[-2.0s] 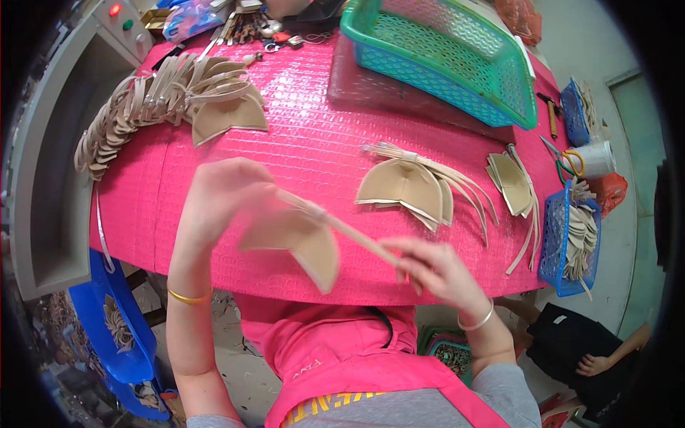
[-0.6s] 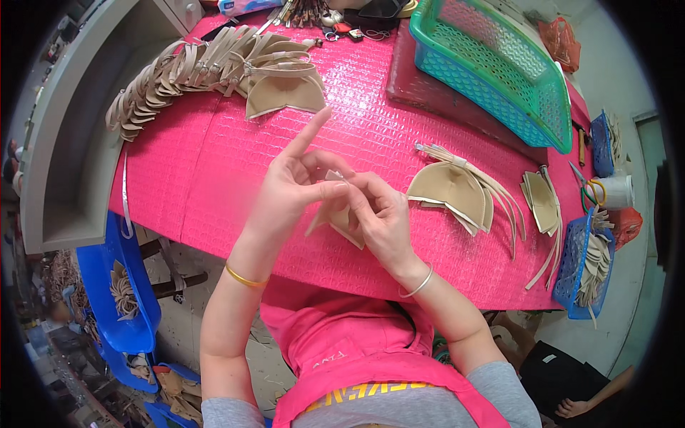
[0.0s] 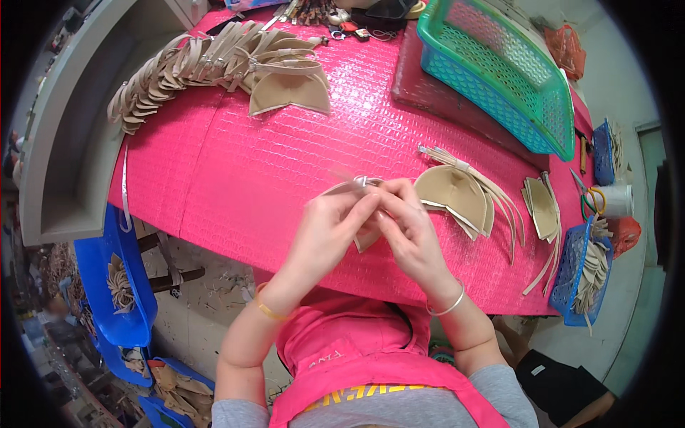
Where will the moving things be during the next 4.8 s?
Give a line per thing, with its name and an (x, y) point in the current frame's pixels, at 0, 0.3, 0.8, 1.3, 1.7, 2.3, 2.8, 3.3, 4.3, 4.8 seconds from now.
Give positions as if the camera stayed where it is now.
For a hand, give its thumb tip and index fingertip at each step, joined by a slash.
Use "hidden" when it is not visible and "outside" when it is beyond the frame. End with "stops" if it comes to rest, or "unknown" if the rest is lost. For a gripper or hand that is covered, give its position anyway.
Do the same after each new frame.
beige shoe heel piece with buckle strap: (359, 198) (369, 199) (357, 193) (351, 192) (347, 200) (337, 188) (317, 208) (310, 129) (271, 91) (271, 91)
beige shoe heel piece with buckle strap: (452, 189) (452, 189) (452, 189) (452, 189) (452, 189) (452, 189) (452, 189) (452, 189) (338, 212) (333, 218)
left hand: (369, 208)/(366, 203) (399, 210)/(408, 203) (382, 197)/(398, 193) (375, 201)/(389, 196) (382, 230)/(392, 217) (364, 220)/(364, 184) (362, 219)/(359, 214) (290, 125)/(287, 101) (310, 179)/(308, 167) (319, 191)/(325, 170)
right hand: (379, 212)/(369, 189) (400, 198)/(394, 179) (400, 247)/(392, 233) (395, 251)/(384, 241) (401, 207)/(394, 199) (381, 220)/(384, 226) (358, 201)/(360, 202) (392, 154)/(392, 129) (459, 305)/(440, 293) (338, 190)/(333, 187)

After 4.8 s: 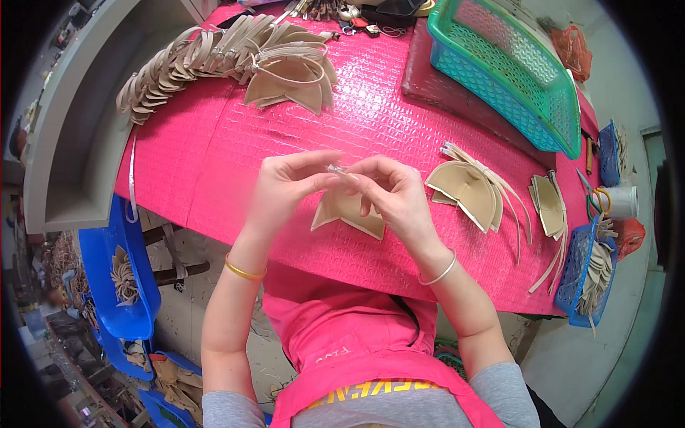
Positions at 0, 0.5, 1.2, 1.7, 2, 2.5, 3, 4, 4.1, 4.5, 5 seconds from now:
beige shoe heel piece with buckle strap: (348, 205) (351, 203) (366, 191) (358, 188) (359, 190) (348, 192) (348, 182) (334, 190) (330, 189) (304, 112) (289, 109)
beige shoe heel piece with buckle strap: (464, 187) (464, 187) (464, 187) (464, 187) (464, 187) (464, 187) (464, 187) (464, 187) (464, 187) (464, 187) (449, 211)
left hand: (333, 180)/(339, 160) (348, 153)/(345, 134) (382, 184)/(404, 188) (379, 188)/(397, 187) (380, 195)/(398, 194) (377, 208)/(394, 206) (373, 219)/(375, 192) (375, 208)/(375, 203) (367, 207)/(368, 204) (289, 69)/(286, 62) (430, 179)/(429, 176)
right hand: (352, 180)/(347, 177) (367, 173)/(362, 166) (410, 232)/(404, 223) (397, 249)/(395, 237) (401, 243)/(398, 232) (398, 194)/(396, 195) (400, 209)/(394, 210) (385, 189)/(391, 185) (371, 196)/(366, 193) (425, 143)/(429, 120) (467, 202)/(466, 184)

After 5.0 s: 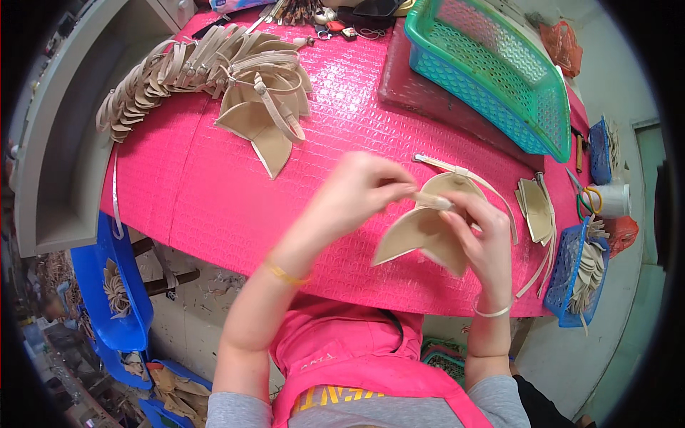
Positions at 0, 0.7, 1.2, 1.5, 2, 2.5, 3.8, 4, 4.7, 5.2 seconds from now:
beige shoe heel piece with buckle strap: (426, 231) (321, 239) (325, 226) (325, 216) (326, 232) (322, 223) (326, 207) (326, 209) (309, 216) (308, 223)
left hand: (408, 193)/(407, 189) (311, 195)/(319, 179) (325, 164)/(321, 164) (323, 148)/(326, 149) (318, 171)/(331, 168) (325, 189)/(332, 168) (353, 212)/(374, 208) (355, 212)/(376, 207) (343, 233)/(346, 213) (339, 227)/(341, 214)
right hand: (449, 215)/(447, 196) (342, 234)/(334, 234) (353, 189)/(348, 189) (345, 186)/(342, 188) (341, 184)/(339, 187) (345, 204)/(336, 201) (378, 276)/(363, 263) (372, 274)/(362, 261) (365, 227)/(356, 223) (361, 225)/(366, 232)

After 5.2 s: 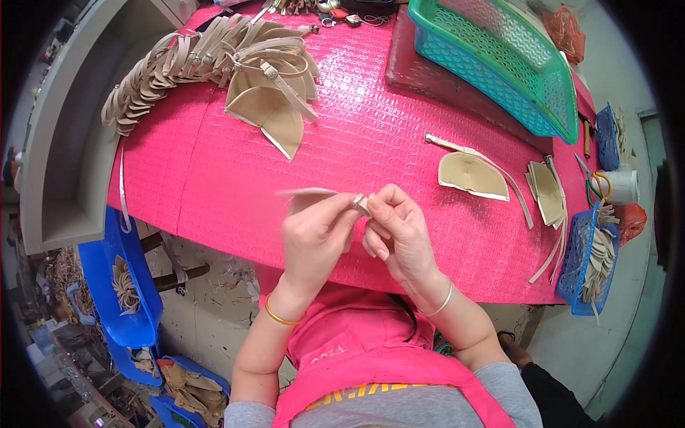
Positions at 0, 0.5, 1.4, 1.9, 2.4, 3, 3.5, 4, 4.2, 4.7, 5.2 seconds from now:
beige shoe heel piece with buckle strap: (319, 200) (315, 192) (251, 145) stops
beige shoe heel piece with buckle strap: (473, 174) (473, 174) (384, 223) (353, 200) (345, 204) (341, 210) (338, 202) (362, 190) (378, 206) (357, 188) (358, 193)
left hand: (350, 208)/(351, 194) (332, 194)/(339, 186) (363, 184)/(365, 169) (341, 173)/(350, 154) (330, 166)/(332, 154) (337, 175)/(341, 153) (331, 166)/(334, 141) (384, 185)/(396, 191) (400, 210)/(413, 201) (379, 194)/(398, 191) (379, 218)/(396, 215)
right hand: (372, 203)/(377, 211) (312, 156)/(300, 156) (415, 218)/(407, 208) (431, 234)/(427, 213) (360, 183)/(349, 182) (352, 171)/(345, 176) (362, 179)/(356, 174) (404, 186)/(402, 164) (406, 216)/(402, 199) (400, 241)/(398, 234) (393, 190)/(393, 189)

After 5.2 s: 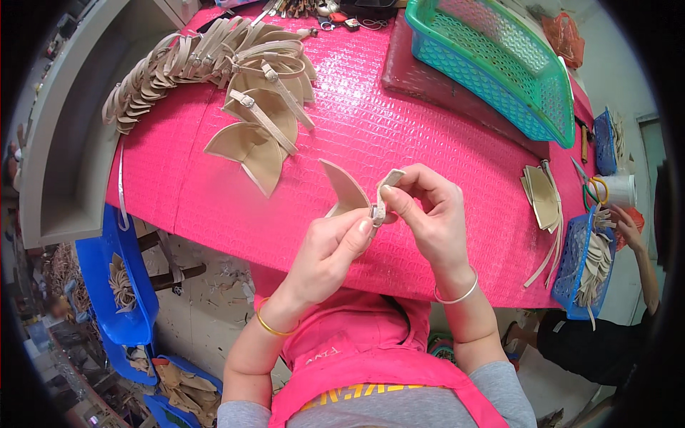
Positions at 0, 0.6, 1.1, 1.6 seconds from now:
beige shoe heel piece with buckle strap: (351, 195) (329, 196) (320, 187) (308, 193)
left hand: (371, 220)/(388, 217) (367, 224)/(383, 209) (358, 215)/(364, 198) (357, 210)/(356, 196)
right hand: (385, 192)/(385, 191) (383, 188)/(380, 185) (383, 211)/(378, 214) (375, 203)/(384, 216)

